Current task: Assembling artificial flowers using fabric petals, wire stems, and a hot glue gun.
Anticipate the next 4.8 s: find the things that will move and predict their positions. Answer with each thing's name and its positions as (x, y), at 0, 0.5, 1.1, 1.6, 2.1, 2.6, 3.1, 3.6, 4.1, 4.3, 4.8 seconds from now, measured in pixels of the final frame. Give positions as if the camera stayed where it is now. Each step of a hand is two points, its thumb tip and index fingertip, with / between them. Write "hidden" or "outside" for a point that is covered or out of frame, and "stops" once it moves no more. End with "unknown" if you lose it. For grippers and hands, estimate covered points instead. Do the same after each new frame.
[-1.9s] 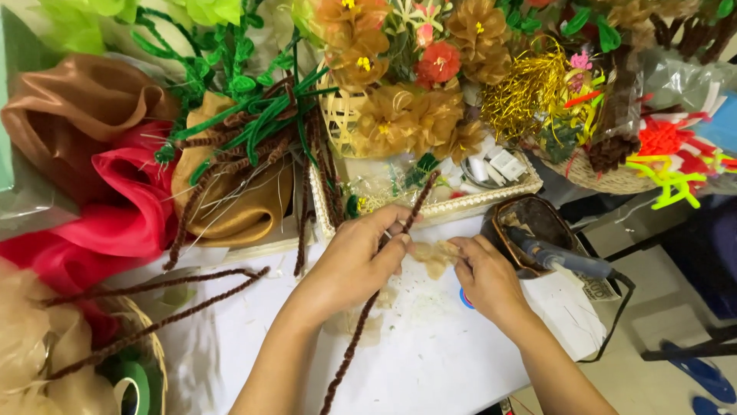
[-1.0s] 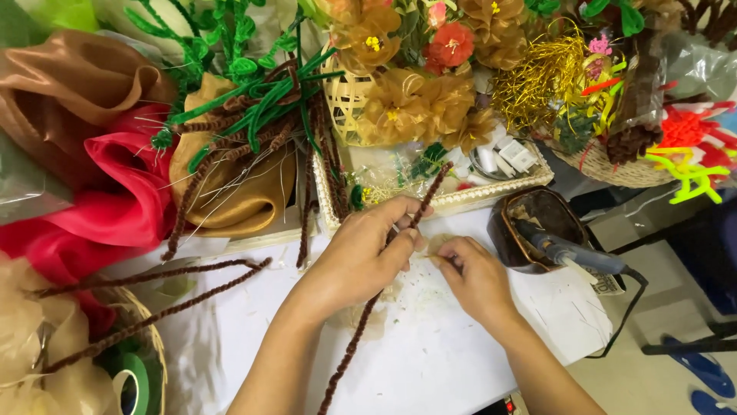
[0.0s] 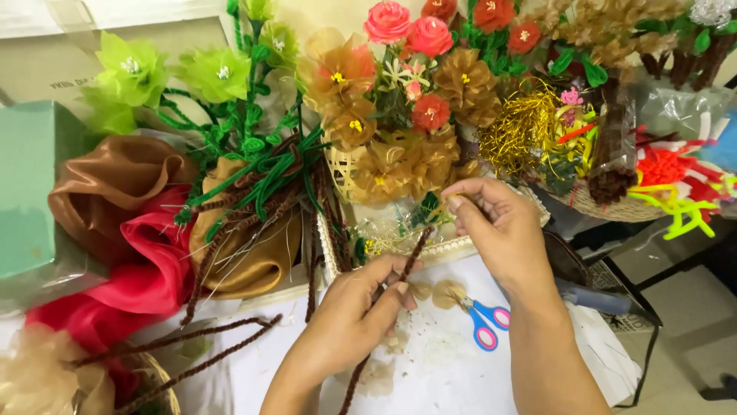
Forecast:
brown pipe cleaner stem: (373, 340) (375, 330) (372, 328) (368, 330) stops
sheer tan fabric petal: (450, 206) (438, 209) (443, 215) (452, 203) (468, 224) (447, 239) (446, 235) (443, 229) (443, 220) stops
right hand: (455, 201)/(444, 195) (443, 203)/(434, 197) (461, 215)/(446, 219) (461, 215)/(459, 206) (472, 223)/(472, 223) (451, 228)/(447, 228) (447, 227)/(442, 221) (439, 227)/(443, 225) (439, 231)/(440, 198) stops

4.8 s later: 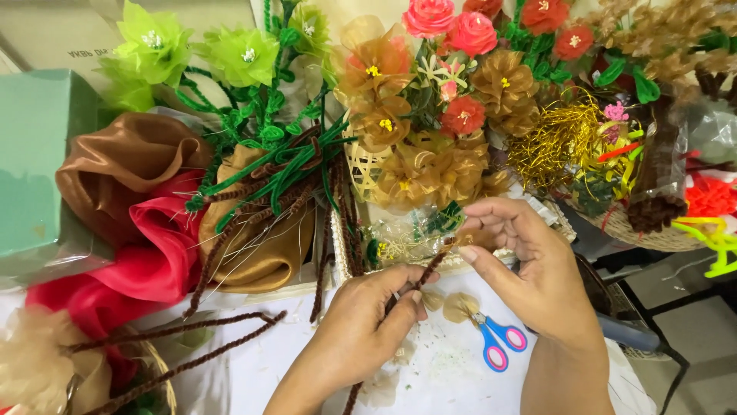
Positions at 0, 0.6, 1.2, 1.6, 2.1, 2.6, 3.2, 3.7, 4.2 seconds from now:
brown pipe cleaner stem: (375, 341) (376, 342) (377, 339) (378, 341) (388, 329) (407, 330) (402, 325) (410, 326) (408, 326)
sheer tan fabric petal: (474, 234) (476, 239) (470, 240) (467, 229) (455, 213) stops
right hand: (464, 250)/(468, 212) (464, 251)/(471, 213) (481, 235)/(477, 224) (480, 220)/(474, 245) (510, 216)/(520, 203) (454, 235)/(455, 245) (457, 237)/(461, 248) (451, 241)/(451, 248) (445, 243)/(451, 253)

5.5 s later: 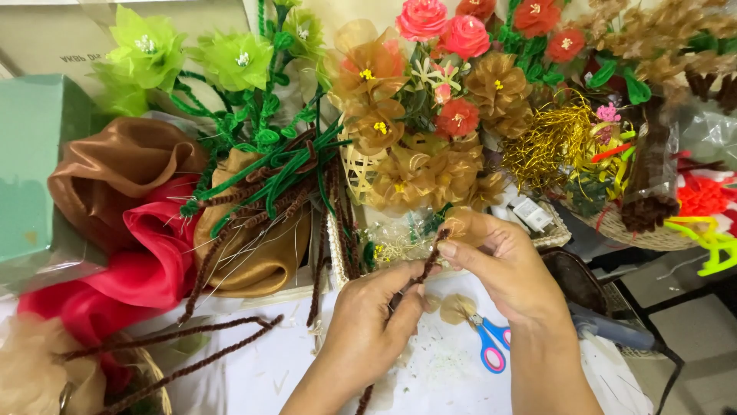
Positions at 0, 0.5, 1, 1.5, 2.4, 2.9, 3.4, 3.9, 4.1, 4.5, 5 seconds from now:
brown pipe cleaner stem: (393, 323) (396, 321) (399, 317) (404, 315) (403, 338) (414, 342) (416, 343) (432, 352) (436, 355) stops
sheer tan fabric petal: (462, 224) (460, 220) (459, 218) (455, 215) (446, 210) (456, 218) (458, 213) (481, 237) (488, 239) stops
gray hot glue gun: (601, 327) (601, 327) (601, 327) (601, 327) (601, 327) (601, 327) (591, 317) (644, 319) (663, 342) (589, 345) (582, 339)
left hand: (418, 288)/(439, 270) (418, 290)/(437, 277) (415, 289)/(436, 277) (418, 283)/(438, 272) (422, 289)/(428, 284) (431, 286)/(442, 294) (434, 286)/(444, 285) (456, 303)/(464, 302) (461, 309)/(468, 308) (461, 308)/(469, 313) (461, 309)/(469, 314)
right hand: (442, 247)/(444, 244) (440, 247)/(438, 238) (435, 249)/(431, 240) (440, 251)/(426, 238) (733, 370)/(715, 344) (616, 364)/(609, 300) (586, 334)/(589, 302) (632, 339)/(628, 341) (610, 357)/(608, 325) (549, 347)/(560, 332) (544, 339)/(558, 330)

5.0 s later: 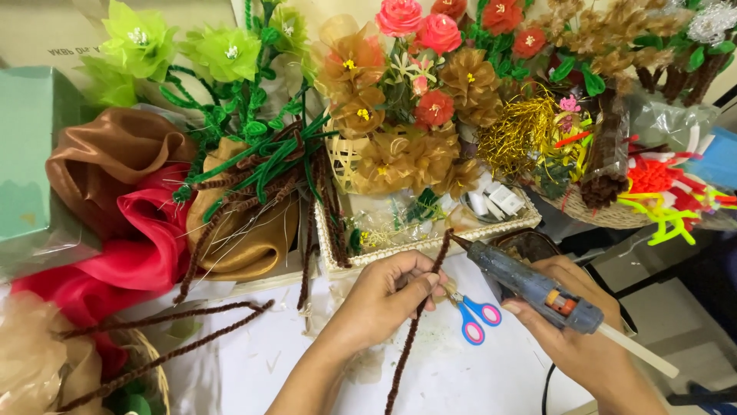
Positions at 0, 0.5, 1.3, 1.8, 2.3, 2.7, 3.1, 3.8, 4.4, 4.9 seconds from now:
gray hot glue gun: (531, 287) (531, 291) (533, 287) (527, 293) (530, 293) (535, 290) (534, 298) (527, 294) (525, 295) (582, 285)
right hand: (507, 300)/(520, 293) (510, 307)/(523, 290) (508, 302)/(523, 290) (507, 308)/(521, 289) (510, 308)/(524, 291) (513, 305)/(530, 288) (510, 314)/(529, 296) (507, 310)/(520, 291) (504, 311)/(521, 293) (551, 306)/(569, 282)

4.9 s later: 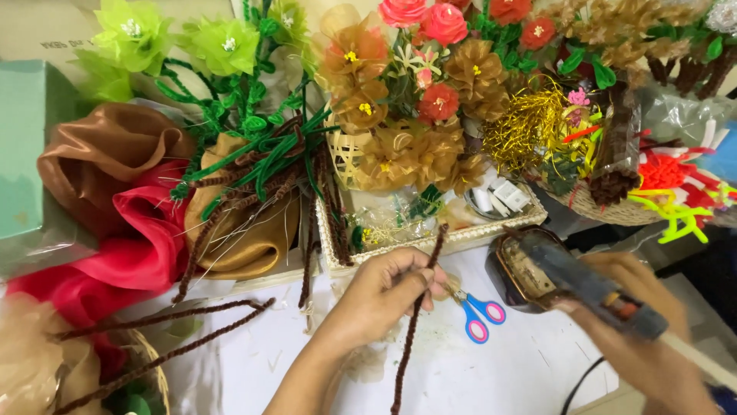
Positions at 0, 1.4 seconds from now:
brown pipe cleaner stem: (413, 318) (389, 316)
sheer tan fabric petal: (455, 213) (428, 198)
gray hot glue gun: (588, 285) (560, 293)
left hand: (429, 272)/(443, 280) (402, 263)/(419, 267)
right hand: (555, 305)/(574, 280) (420, 302)/(420, 282)

